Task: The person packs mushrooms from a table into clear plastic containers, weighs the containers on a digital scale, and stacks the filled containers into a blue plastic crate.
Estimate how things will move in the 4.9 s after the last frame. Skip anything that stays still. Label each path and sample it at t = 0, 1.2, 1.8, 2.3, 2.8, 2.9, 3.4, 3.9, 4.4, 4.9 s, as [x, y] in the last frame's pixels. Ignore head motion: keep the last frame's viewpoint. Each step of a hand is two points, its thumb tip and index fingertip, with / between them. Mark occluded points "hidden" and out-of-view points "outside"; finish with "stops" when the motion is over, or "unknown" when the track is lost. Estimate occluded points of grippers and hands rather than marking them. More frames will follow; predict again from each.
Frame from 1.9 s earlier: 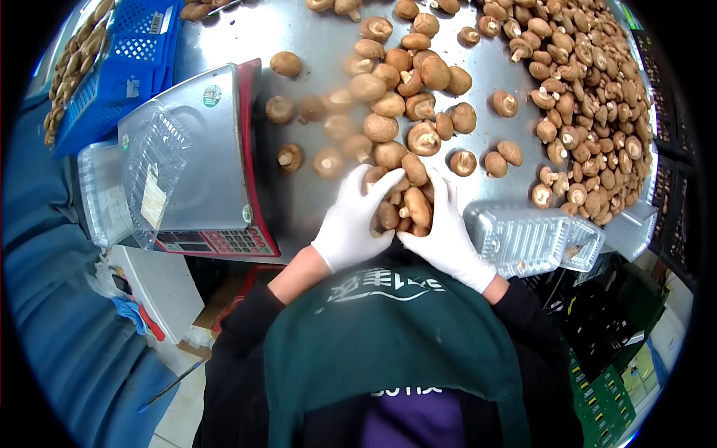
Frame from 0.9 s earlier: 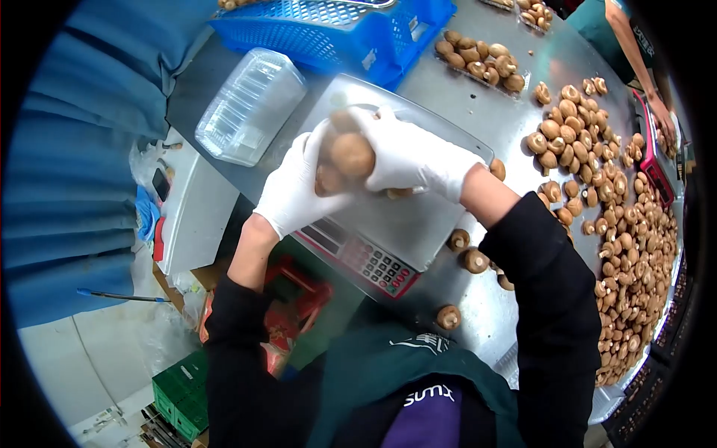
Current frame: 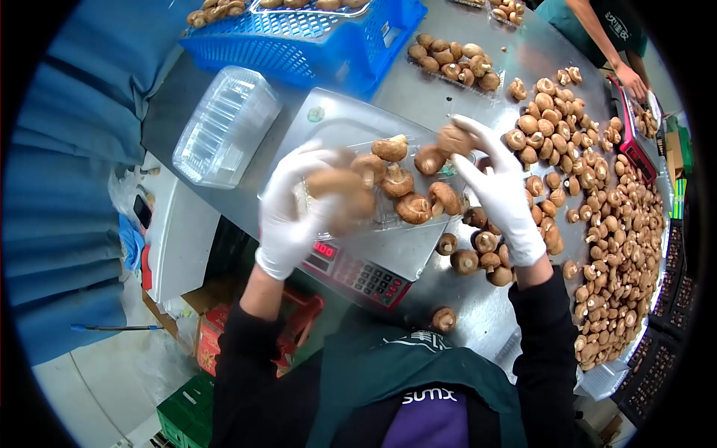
clear plastic container: [379, 187] [379, 187] [379, 187] [378, 190] [449, 78] [468, 54] [478, 38] stops
bunch of brown mushrooms: [379, 185] [391, 184] [378, 188] [380, 186] [451, 75] [468, 50] [478, 35] stops
left hand: [340, 196]/[329, 165] [379, 202]/[381, 148] [176, 201]/[167, 184] [298, 215]/[294, 195] [371, 79]/[369, 72] [395, 43]/[391, 38] [429, 19]/[428, 24] [394, 31]/[395, 31] [220, 144]/[218, 146] [219, 142]/[216, 146]
right hand: [458, 163]/[457, 126] [446, 194]/[450, 171] [545, 203]/[544, 186] [467, 193]/[465, 181] [514, 106]/[515, 103] [523, 78]/[525, 76] [513, 54]/[511, 55] [548, 104]/[546, 96] [535, 240]/[532, 227] [520, 278]/[516, 265]

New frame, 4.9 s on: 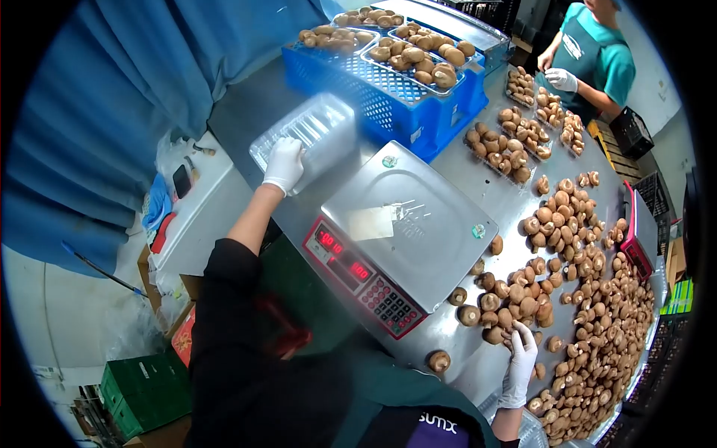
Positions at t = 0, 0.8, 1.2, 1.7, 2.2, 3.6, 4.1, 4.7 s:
clear plastic container: [303, 139] [313, 138] [429, 230] stops
bunch of brown mushrooms: [506, 302] [506, 302] [506, 302] [511, 313] [509, 313] [392, 204] [432, 232] [420, 231]
left hand: [301, 151]/[298, 153] [315, 156]/[314, 157] [410, 304]/[429, 292] [493, 342]/[520, 292] [504, 335]/[540, 294] [387, 240]/[383, 171] [418, 262]/[421, 194] [327, 176]/[316, 141]
right hand: [514, 332]/[512, 322] [505, 336]/[503, 327] [504, 369]/[516, 359] [515, 342]/[553, 309] [509, 341]/[538, 299] [411, 237]/[406, 182] [490, 256]/[500, 213] [513, 329]/[531, 305]

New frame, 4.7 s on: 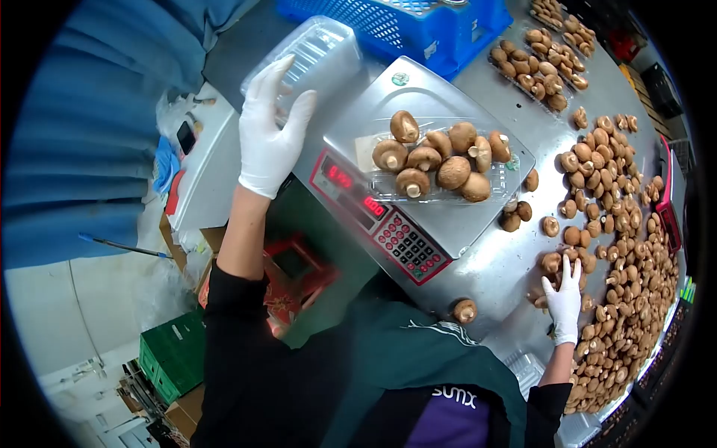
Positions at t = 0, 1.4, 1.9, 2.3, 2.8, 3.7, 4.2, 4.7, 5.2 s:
brown mushroom: hidden [529, 253] [446, 186] [440, 186] hidden hidden hidden hidden hidden
brown mushroom: hidden [547, 235] [512, 218] [525, 247] hidden hidden hidden hidden hidden
brown mushroom: hidden hidden hidden hidden hidden [556, 165] [421, 161] [383, 178] [381, 181]
left hand: [313, 99]/[293, 60] [524, 261]/[528, 227] [450, 196]/[456, 170] [434, 203]/[453, 174] [500, 190]/[522, 170] [317, 94]/[315, 73] [399, 162]/[408, 123] [324, 139]/[329, 119] [245, 145]/[246, 127]
right hand: [545, 280]/[566, 255] [506, 253]/[551, 211] [502, 236]/[518, 203] [516, 261]/[531, 238] [514, 365]/[517, 348] [542, 170]/[556, 155] [414, 177]/[425, 141] [395, 199]/[393, 167] [582, 227]/[582, 213]

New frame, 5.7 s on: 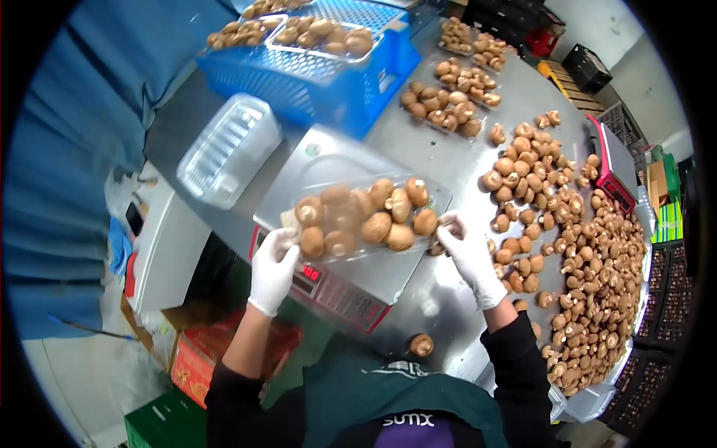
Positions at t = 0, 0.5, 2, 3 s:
clear plastic container: [364, 218] [361, 66] [328, 36] [328, 36]
bunch of brown mushrooms: [364, 216] [361, 61] [328, 34] [328, 34]
brown mushroom: [313, 242] [300, 78] hidden hidden
left hand: [298, 245]/[297, 232] [281, 86]/[285, 78] [254, 89]/[246, 83] [236, 153]/[236, 157]
right hand: [438, 228]/[439, 223] [440, 80]/[441, 79] [383, 79]/[385, 75] [496, 321]/[491, 310]

